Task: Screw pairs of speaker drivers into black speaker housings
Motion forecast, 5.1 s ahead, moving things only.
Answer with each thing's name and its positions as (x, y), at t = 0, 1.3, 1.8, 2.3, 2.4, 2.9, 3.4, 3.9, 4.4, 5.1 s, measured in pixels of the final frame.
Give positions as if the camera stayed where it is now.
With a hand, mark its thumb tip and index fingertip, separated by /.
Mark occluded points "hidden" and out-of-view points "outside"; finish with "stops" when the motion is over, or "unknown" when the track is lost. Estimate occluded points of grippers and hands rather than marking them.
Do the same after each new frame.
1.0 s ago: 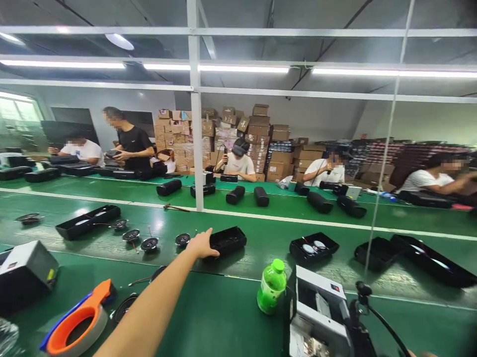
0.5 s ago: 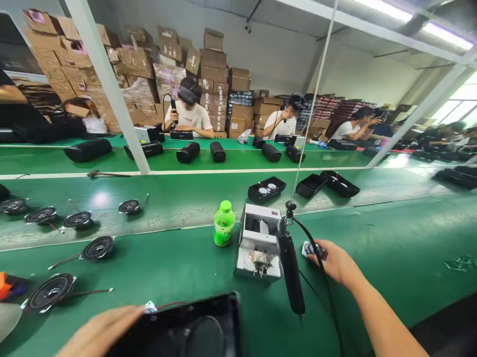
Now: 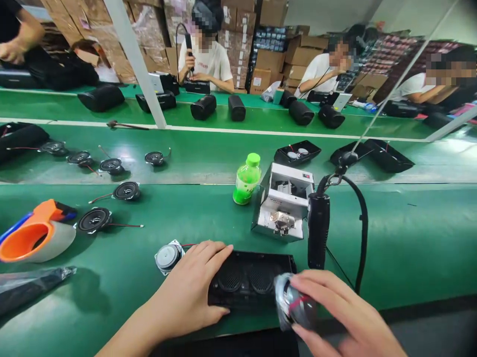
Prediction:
round speaker driver with red wire: (295, 303) (265, 279) (260, 276) (260, 268) (260, 266) (264, 268) (265, 268) (265, 267) (261, 269) (261, 270)
round speaker driver with red wire: (169, 257) (153, 261) (144, 264) (233, 274) (235, 273) (238, 274) (239, 269) (237, 268) (232, 273) (233, 273)
left hand: (218, 309)/(234, 249) (162, 263)/(163, 249) (154, 268)/(156, 257) (229, 292)/(240, 272) (225, 290)/(241, 271) (227, 291)/(242, 272) (229, 283)/(240, 270) (228, 284)/(241, 265) (214, 287)/(232, 262) (217, 284)/(232, 268)
right hand: (303, 311)/(290, 284) (276, 293)/(260, 270) (275, 290)/(260, 266) unknown

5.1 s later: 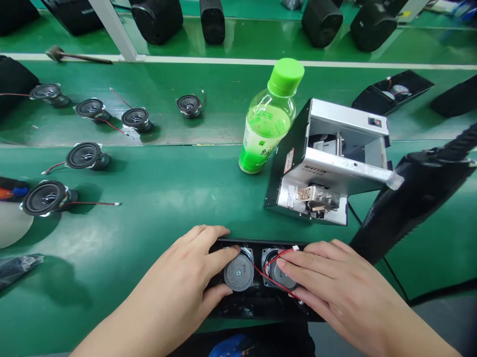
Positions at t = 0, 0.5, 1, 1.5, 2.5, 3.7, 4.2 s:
left hand: (218, 276)/(237, 260) (218, 275)/(240, 256) (219, 274)/(239, 255) (211, 269)/(228, 251) (252, 279)/(276, 260) (283, 285)/(277, 264) (286, 289)/(278, 266)
right hand: (295, 281)/(278, 266) (294, 282)/(279, 266) (287, 286)/(279, 271) (409, 247)/outside unknown

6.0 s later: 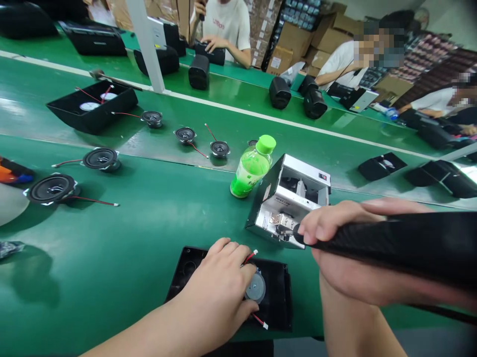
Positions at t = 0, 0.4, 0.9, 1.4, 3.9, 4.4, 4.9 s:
black electric screwdriver: hidden (391, 241) (403, 221) (391, 349) hidden (290, 280) (273, 274)
left hand: (257, 303)/(256, 274) (252, 299)/(258, 273) (255, 299)/(257, 271) (250, 298)/(256, 273) (253, 319)/(254, 317) (257, 329)/(254, 317) (257, 331)/(251, 319)

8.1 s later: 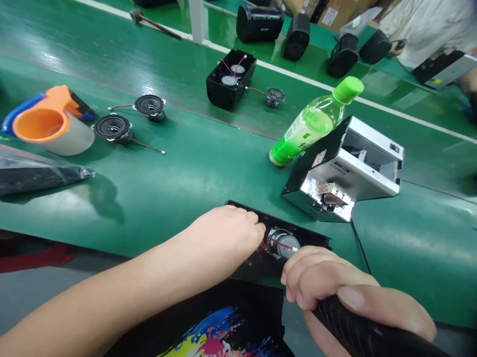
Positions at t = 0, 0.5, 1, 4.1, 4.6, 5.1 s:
black electric screwdriver: (358, 325) (437, 336) hidden hidden outside (425, 302)
left hand: (247, 244)/(252, 245) (250, 242)/(256, 234) (242, 240)/(255, 229) (240, 236)/(260, 228) (237, 241)/(255, 219) (246, 242)/(253, 224)
right hand: (363, 317)/(355, 309) outside unknown

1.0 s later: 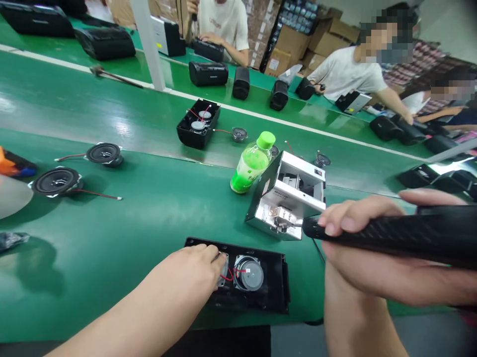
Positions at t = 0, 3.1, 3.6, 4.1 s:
black electric screwdriver: hidden hidden (386, 195) (304, 333)
left hand: (208, 280)/(223, 263) (204, 277)/(224, 264) (202, 282)/(219, 254) (210, 282)/(218, 260)

